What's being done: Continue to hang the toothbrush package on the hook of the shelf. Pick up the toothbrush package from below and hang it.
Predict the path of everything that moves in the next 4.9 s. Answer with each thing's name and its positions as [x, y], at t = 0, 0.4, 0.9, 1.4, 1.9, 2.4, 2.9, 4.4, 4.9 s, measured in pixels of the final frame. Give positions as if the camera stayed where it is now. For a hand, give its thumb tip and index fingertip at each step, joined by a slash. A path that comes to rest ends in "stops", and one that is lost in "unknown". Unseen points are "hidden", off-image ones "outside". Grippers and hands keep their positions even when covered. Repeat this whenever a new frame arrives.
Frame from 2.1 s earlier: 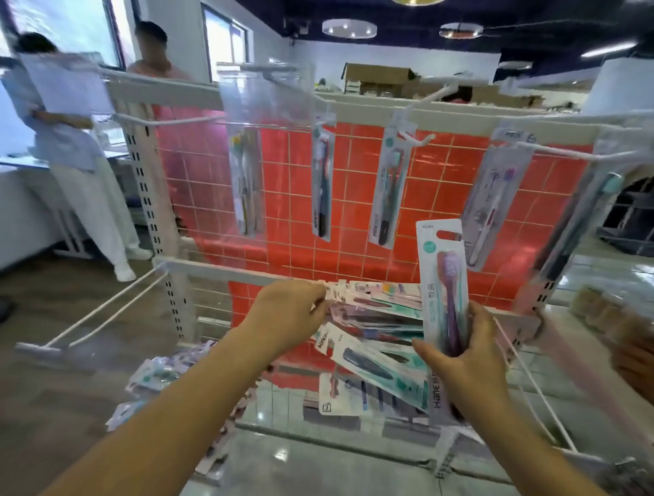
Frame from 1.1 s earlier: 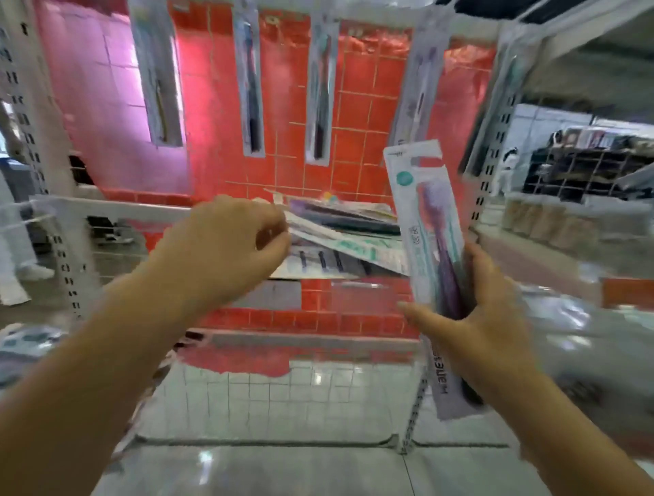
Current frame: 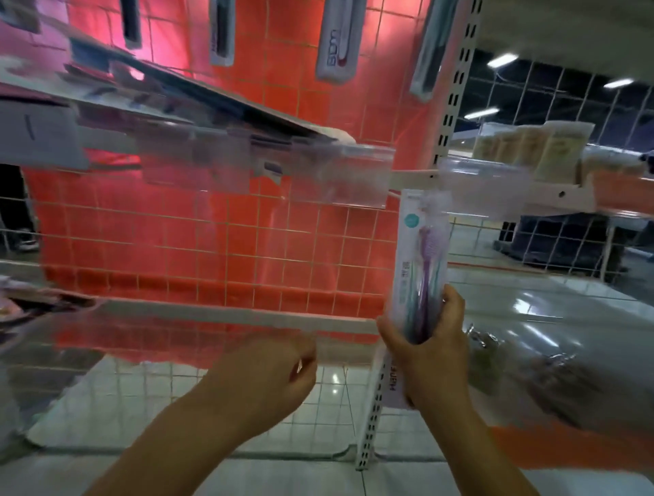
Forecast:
purple toothbrush package: [419, 291] [390, 258] [375, 245] [375, 245] [375, 245] [375, 245] hidden hidden hidden
left hand: [324, 347]/[320, 366] [315, 350]/[312, 361] [248, 322]/[242, 330] [248, 332]/[256, 336] [175, 3]/[195, 59] outside [138, 1]/[134, 34] outside outside
right hand: [375, 321]/[423, 284] [364, 273]/[408, 240] [344, 299]/[376, 271] [245, 357]/[248, 359] [176, 41]/[197, 58] outside/[255, 26] [240, 120]/[247, 100] outside outside

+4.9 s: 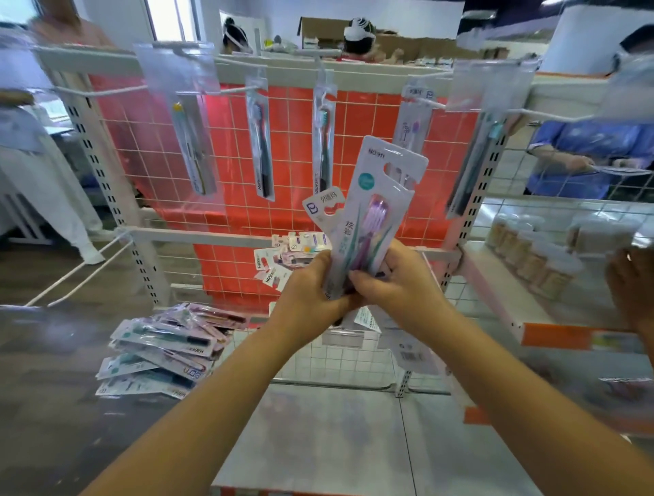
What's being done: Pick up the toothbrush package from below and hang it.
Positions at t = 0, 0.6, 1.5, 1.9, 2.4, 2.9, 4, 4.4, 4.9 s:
purple toothbrush package: [368, 225] [367, 227] [361, 266] [342, 249] [329, 250] [297, 256] [232, 242] [214, 236] [174, 232]
yellow-bristled BDM toothbrush package: [353, 258] [373, 287] [395, 303] [409, 285] [390, 282] [395, 283] [318, 249] [301, 243] [247, 230]
left hand: [369, 294]/[353, 263] [367, 288]/[349, 256] [352, 322]/[350, 285] [350, 297]/[336, 272] [348, 289]/[330, 263] [318, 295]/[299, 273] [253, 278]/[241, 259] [232, 271]/[220, 254] [191, 266]/[184, 251]
right hand: [348, 272]/[342, 259] [353, 251]/[349, 225] [371, 286]/[356, 261] [393, 283]/[403, 205] [353, 284]/[408, 214] [360, 282]/[426, 218] [294, 255]/[349, 196] [288, 248]/[331, 190] [225, 233]/[268, 178]

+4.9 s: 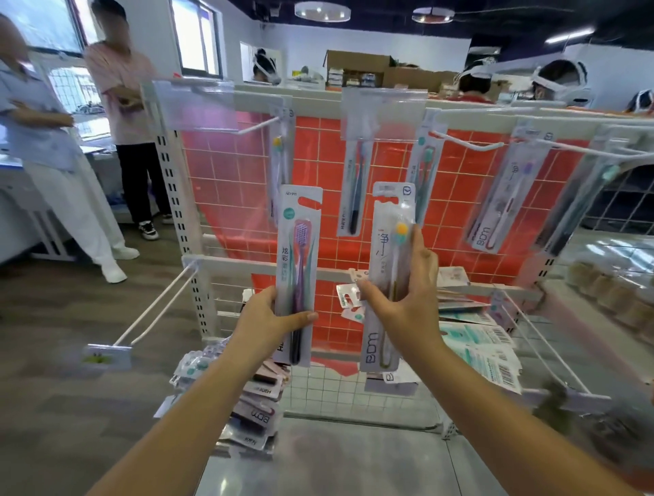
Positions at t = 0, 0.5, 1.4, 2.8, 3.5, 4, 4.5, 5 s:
purple toothbrush package: [297, 275] [249, 256] [225, 250] [196, 247] [209, 239] [247, 227] [286, 238] [353, 255]
yellow-bristled BDM toothbrush package: [388, 277] [326, 251] [283, 203] [300, 179] [292, 174] [275, 179] stops
left hand: [318, 313]/[305, 295] [271, 292]/[259, 275] [244, 288]/[234, 271] [210, 283]/[201, 268] [217, 275]/[211, 259] [256, 259]/[246, 247] [302, 272]/[290, 258] [367, 294]/[352, 277]
right hand: [362, 280]/[414, 223] [301, 253]/[331, 194] [250, 207]/[285, 154] [275, 178]/[289, 133] [264, 176]/[293, 140] [271, 216]/[271, 200] [331, 250]/[328, 243] [410, 280]/[402, 268]

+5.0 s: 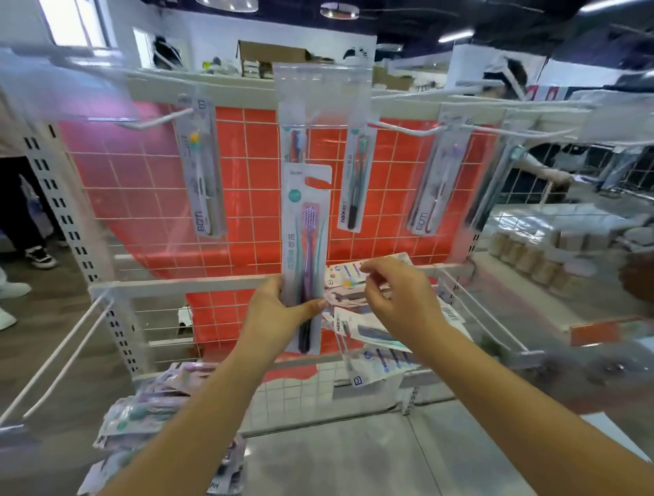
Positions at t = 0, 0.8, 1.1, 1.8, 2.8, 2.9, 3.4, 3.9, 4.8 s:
purple toothbrush package: [306, 258] [344, 251] [361, 256] [464, 280] [461, 423] [447, 426] [457, 352] [462, 346] [441, 310]
left hand: [327, 299]/[307, 282] [376, 298]/[344, 272] [399, 307]/[369, 283] [562, 344]/[506, 317] [467, 484]/[455, 489] [438, 474]/[436, 482] [410, 458]/[414, 469] [403, 445]/[406, 453] [403, 420]/[406, 429]
right hand: [369, 276]/[359, 264] [475, 286]/[465, 275] [506, 292]/[493, 276] [636, 333]/[615, 322] [483, 458]/[490, 448] [464, 455]/[469, 445] [469, 376]/[466, 363] [472, 366]/[470, 353] [450, 321]/[451, 308]

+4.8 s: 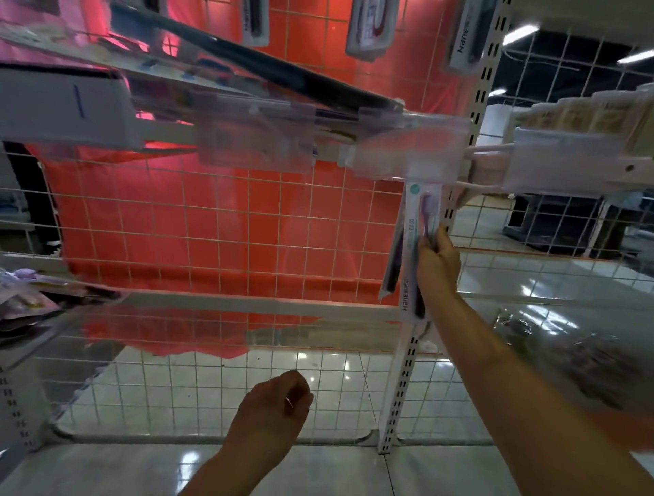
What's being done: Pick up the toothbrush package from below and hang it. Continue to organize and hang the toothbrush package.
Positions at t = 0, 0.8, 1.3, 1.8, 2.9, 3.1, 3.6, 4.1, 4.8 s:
blue toothbrush package: [227, 27] [227, 27] [227, 27] [227, 27] outside outside outside [275, 1] [299, 12]
pink-and-blue-bristled BDM toothbrush package: [189, 59] [189, 59] [189, 59] [189, 59] [189, 59] [189, 59] [189, 59] [189, 59] [241, 48]
left hand: [313, 386]/[311, 398] [299, 346]/[286, 329] [271, 214]/[281, 209] outside outside [130, 43]/[152, 35] [42, 156]/[156, 123] [155, 115]/[172, 101] [149, 67]/[185, 84]
right hand: [424, 234]/[428, 221] [333, 320]/[335, 302] [271, 207]/[273, 226] outside [277, 15]/[257, 14] [307, 0]/outside [328, 8]/[303, 9] [323, 16]/[299, 20] [331, 26]/[303, 15]

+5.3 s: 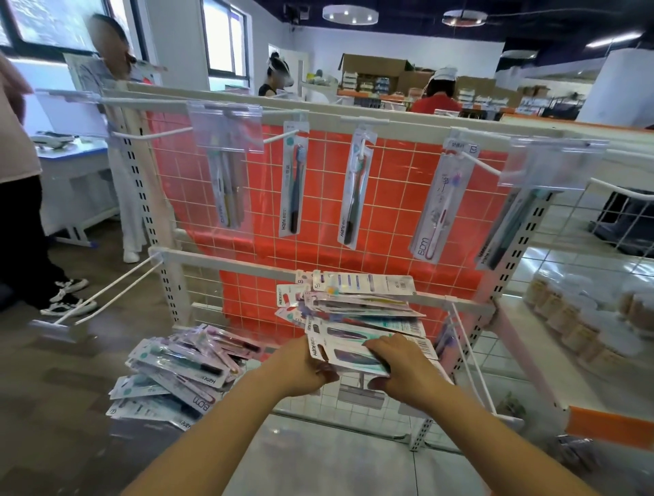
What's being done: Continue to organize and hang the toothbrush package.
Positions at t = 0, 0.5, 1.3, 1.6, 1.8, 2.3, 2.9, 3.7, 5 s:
blue toothbrush package: [370, 356] [358, 360] [363, 331] [383, 312] [391, 308] [405, 301] [412, 318] [464, 355] [445, 373]
pink-and-blue-bristled BDM toothbrush package: [353, 333] [344, 333] [333, 311] [348, 318] [353, 311] [345, 302] [313, 312] [362, 338] [355, 365]
left hand: [339, 371]/[347, 344] [328, 356]/[326, 347] [350, 294]/[320, 276] [367, 330]/[348, 294] [364, 315]/[354, 292] [347, 305]/[345, 286] [318, 317]/[318, 295] [358, 338]/[362, 318] [349, 360]/[353, 343]
right hand: [363, 378]/[360, 341] [356, 364]/[350, 349] [356, 342]/[349, 326] [349, 333]/[354, 315] [354, 320]/[360, 298] [373, 313]/[375, 296] [381, 329]/[380, 311] [445, 380]/[432, 351] [429, 383]/[426, 354]

